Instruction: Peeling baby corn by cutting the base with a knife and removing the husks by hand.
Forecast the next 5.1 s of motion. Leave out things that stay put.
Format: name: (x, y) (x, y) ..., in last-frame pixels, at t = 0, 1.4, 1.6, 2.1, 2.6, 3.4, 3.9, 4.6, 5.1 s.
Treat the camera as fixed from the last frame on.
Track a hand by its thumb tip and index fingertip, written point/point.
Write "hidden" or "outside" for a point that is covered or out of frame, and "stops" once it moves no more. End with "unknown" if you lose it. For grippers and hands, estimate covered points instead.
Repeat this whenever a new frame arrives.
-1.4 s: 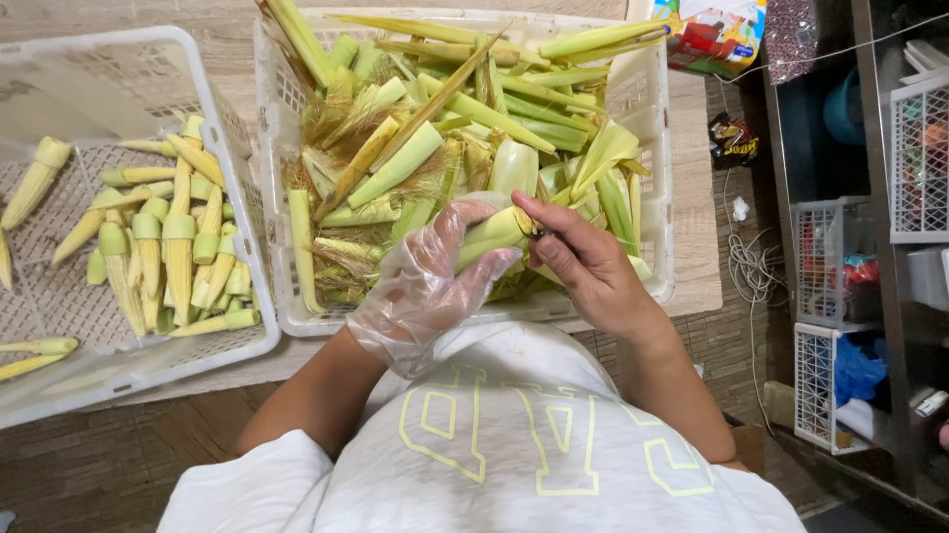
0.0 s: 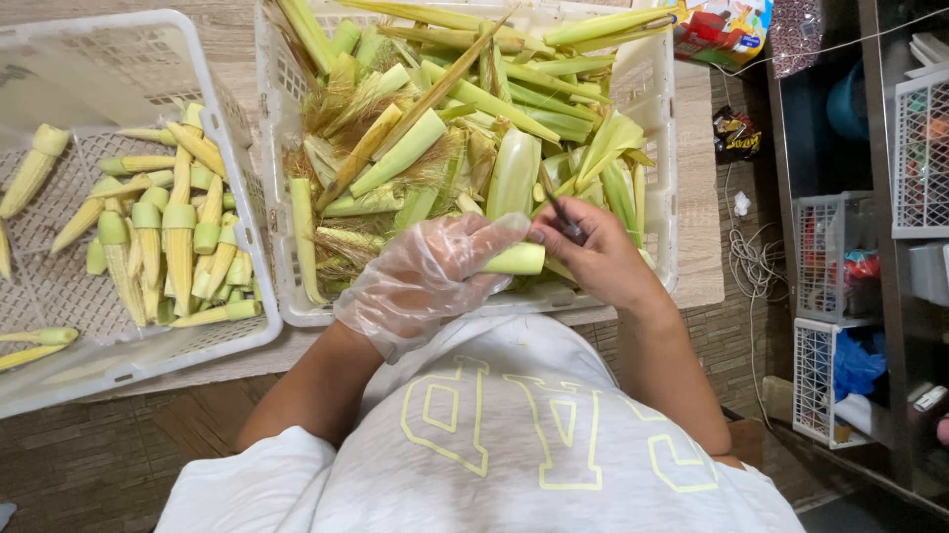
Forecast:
small utility knife: (564, 219) (605, 219) (628, 209) (654, 188) (550, 209) (580, 225) (523, 233) (520, 229) (520, 224)
baby corn ear: (501, 259) (481, 224) (479, 231) (465, 215) (480, 222) (476, 209) (482, 208) (495, 219) (481, 204)
left hand: (498, 271)/(523, 224) (509, 242)/(504, 197) (506, 250)/(509, 210) (487, 234)/(480, 189) (496, 228)/(501, 199) (482, 239)/(468, 181) (494, 237)/(467, 194) (498, 241)/(491, 205) (492, 233)/(471, 177)
right hand: (531, 231)/(527, 227) (578, 200)/(576, 190) (617, 182)/(610, 177) (618, 178)/(627, 155) (539, 207)/(530, 201) (577, 236)/(619, 128) (539, 238)/(542, 163) (534, 239)/(548, 160) (537, 230)/(536, 160)

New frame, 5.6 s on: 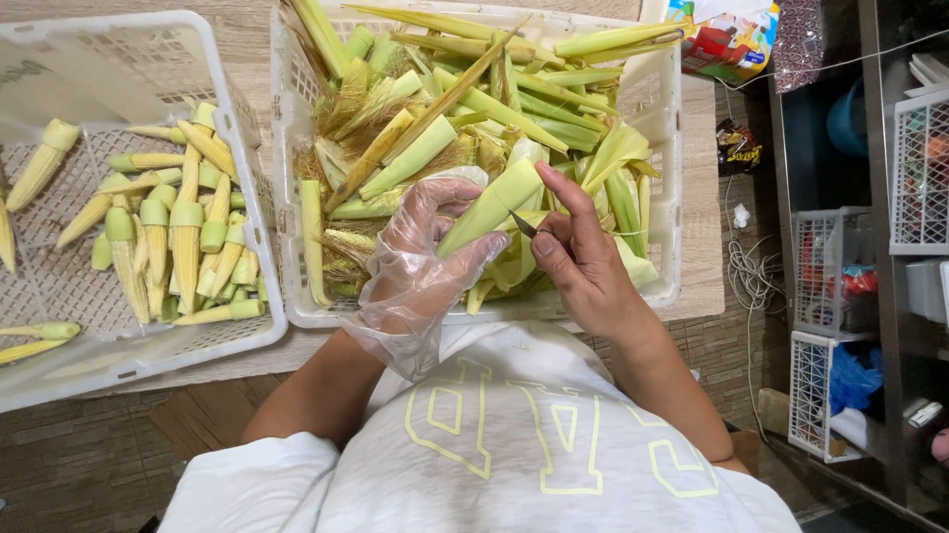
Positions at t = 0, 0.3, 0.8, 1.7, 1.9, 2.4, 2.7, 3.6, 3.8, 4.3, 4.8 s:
small utility knife: (528, 228) (531, 230) (566, 234) (542, 231) (576, 230) (529, 235) (507, 239) (599, 191) (586, 210) (589, 183) (582, 187)
baby corn ear: (492, 207) (498, 212) (508, 222) (521, 225) (498, 216) (492, 169) (475, 154) (527, 229) (512, 255) (522, 227) (523, 245)
left hand: (504, 238)/(474, 192) (502, 238)/(486, 192) (493, 227)/(509, 210) (512, 231)/(525, 237) (493, 212)/(524, 208) (497, 200)/(496, 173) (464, 159)/(485, 131) (527, 223)/(529, 214) (519, 251)/(530, 247) (539, 229)/(521, 215) (551, 224)/(517, 217)
right hand: (546, 237)/(547, 169) (546, 236)/(552, 165) (572, 235)/(574, 152) (547, 237)/(549, 155) (592, 229)/(577, 154) (539, 208)/(513, 178) (515, 220)/(503, 169) (548, 212)/(544, 185) (540, 235)/(528, 201) (540, 197)/(547, 179) (532, 210)/(537, 188)

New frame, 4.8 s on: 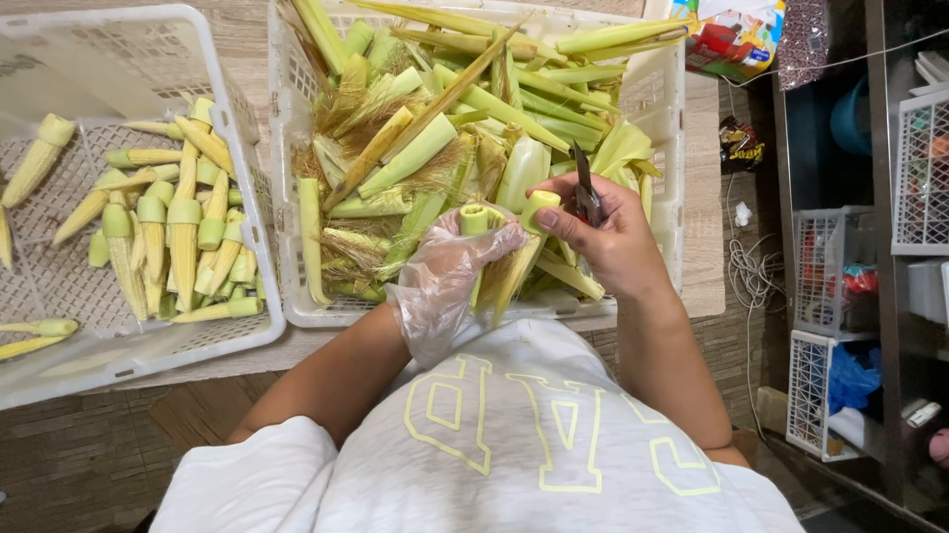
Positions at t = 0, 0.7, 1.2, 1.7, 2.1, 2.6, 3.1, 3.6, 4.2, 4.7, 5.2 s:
small utility knife: (584, 190) (671, 179) (703, 209) (602, 230) (664, 199) (563, 246) (613, 151) (557, 220) (550, 230) (602, 236) (611, 195)
baby corn ear: (523, 249) (568, 173) (588, 200) (527, 183) (587, 133) (493, 239) (306, 191) (87, 136) stops
larger baby corn ear: hidden hidden hidden hidden hidden hidden hidden hidden (650, 144) (567, 126) (508, 215)
left hand: (552, 226)/(518, 218) (520, 247)/(492, 150) (530, 224)/(530, 226) (527, 214)/(526, 208) (479, 232)/(480, 219) (480, 240)/(502, 191) (169, 182)/(52, 144) (615, 140)/(608, 144) (634, 168)/(651, 134) (584, 161)/(560, 91) (488, 207)/(506, 155)
right hand: (533, 212)/(538, 190) (609, 177)/(615, 144) (640, 202)/(643, 158) (546, 241)/(565, 213) (605, 209)/(622, 183) (508, 267)/(515, 232) (594, 167)/(604, 149) (569, 228)/(565, 199) (559, 243)/(568, 192) (577, 237)/(573, 207) (561, 190)/(569, 216)

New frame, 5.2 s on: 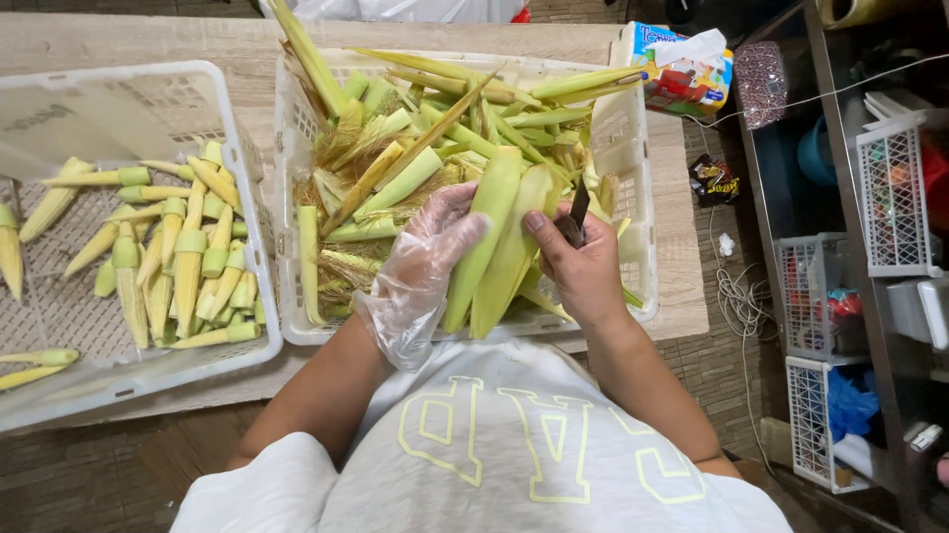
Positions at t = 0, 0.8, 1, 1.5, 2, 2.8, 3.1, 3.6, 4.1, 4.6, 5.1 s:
small utility knife: (575, 216) (569, 208) (527, 255) (512, 258) (516, 247) (502, 249) (498, 249) (496, 250) (516, 252) (497, 242) (519, 247)
larger baby corn ear: (482, 234) (459, 231) (467, 242) (482, 251) (480, 248) (464, 235) (466, 232) (471, 237) (471, 232) (465, 230) (480, 250)
left hand: (463, 227)/(478, 183) (462, 232)/(468, 208) (482, 246)/(460, 211) (488, 279)/(480, 222) (489, 273)/(482, 224) (476, 259)/(455, 213) (471, 254)/(449, 213) (462, 253)/(457, 219) (477, 241)/(468, 219) (478, 243)/(459, 212) (472, 247)/(481, 230)
right hand: (531, 214)/(540, 236) (575, 216)/(583, 170) (546, 266)/(521, 209) (525, 265)/(513, 203) (522, 253)/(505, 203) (521, 258)/(511, 201) (518, 254)/(515, 193) (516, 258)/(519, 199) (526, 250)/(521, 184) (515, 250)/(509, 192) (526, 250)/(523, 183)

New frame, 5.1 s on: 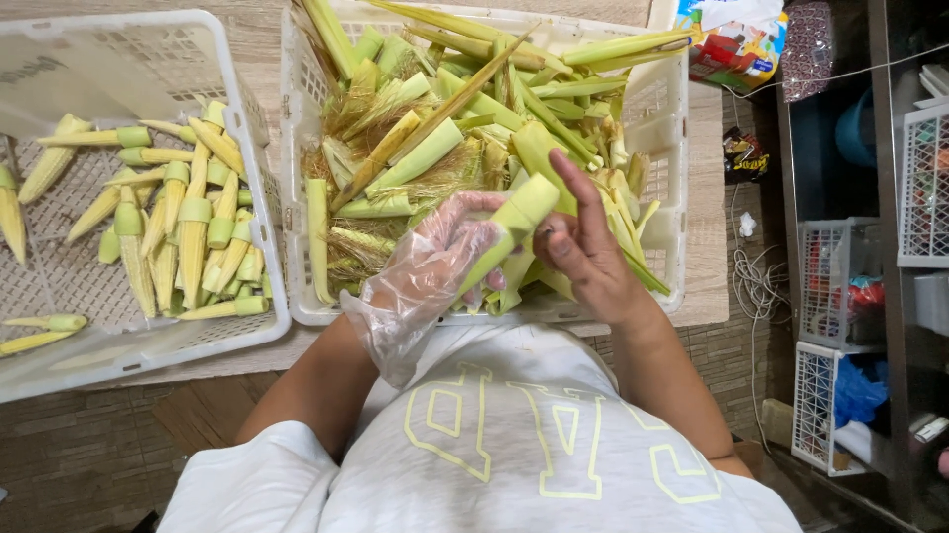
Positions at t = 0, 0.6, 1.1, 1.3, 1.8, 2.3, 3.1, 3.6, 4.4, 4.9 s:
small utility knife: (547, 231) (531, 222) (542, 229) (557, 221) (530, 226) (554, 231) (521, 234) (499, 239) (591, 181) (590, 190)
larger baby corn ear: (504, 231) (495, 210) (499, 249) (489, 241) (496, 233) (490, 230) (494, 162) (449, 118) (521, 198) (515, 211)
left hand: (498, 228)/(507, 209) (517, 235)/(493, 187) (507, 236)/(529, 225) (486, 218)/(510, 205) (504, 238)/(506, 205) (497, 212)/(518, 203) (508, 199)/(483, 131) (477, 166)/(423, 73) (531, 210)/(522, 196) (498, 213)/(500, 232)
right hand: (555, 235)/(557, 159) (552, 233)/(549, 168) (553, 231)/(557, 152) (569, 224)/(559, 154) (549, 234)/(543, 168) (571, 228)/(556, 163) (533, 219)/(530, 156) (505, 236)/(513, 175) (529, 191)/(548, 180) (531, 198)/(539, 176)

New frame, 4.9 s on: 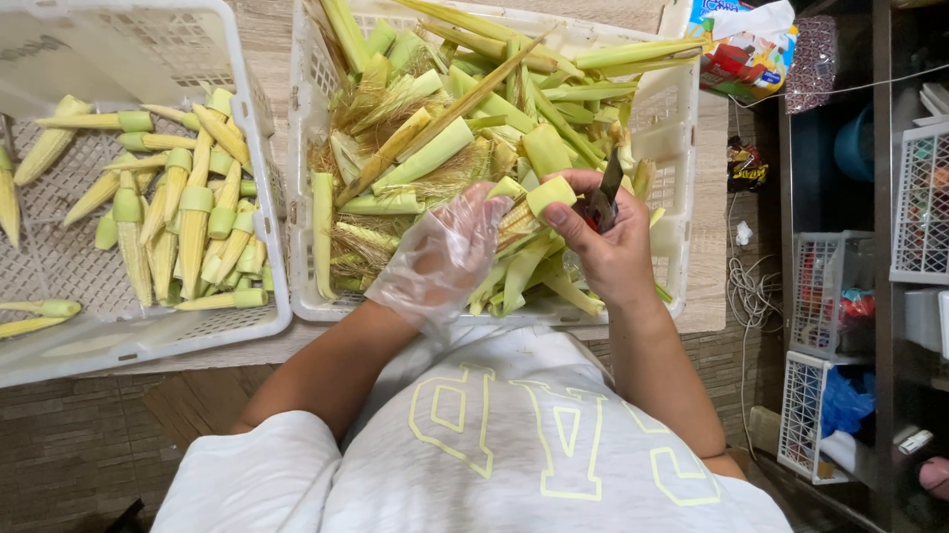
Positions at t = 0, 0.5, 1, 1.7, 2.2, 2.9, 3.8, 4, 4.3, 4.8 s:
small utility knife: (603, 197) (599, 197) (610, 197) (668, 162) (722, 164) (651, 235) (658, 221) (657, 222) (600, 246) (626, 102)
larger baby corn ear: (526, 215) (510, 256) (521, 251) (578, 178) (612, 167) (568, 173) (553, 170) (550, 171) (513, 183) (110, 135)
left hand: (509, 216)/(510, 235) (523, 224)/(528, 245) (536, 227)/(528, 228) (530, 227)/(492, 139) (570, 211)/(585, 169) (520, 191)/(536, 183) (567, 220)/(557, 151) (568, 230)/(596, 195) (538, 215)/(503, 163) (148, 147)/(110, 171)
right hand: (543, 203)/(552, 180) (555, 215)/(540, 178) (567, 222)/(549, 182) (618, 163)/(620, 135) (659, 160)/(669, 125) (592, 215)/(630, 196) (599, 221)/(624, 190) (589, 216)/(624, 188) (545, 242)/(582, 214) (603, 119)/(607, 116)

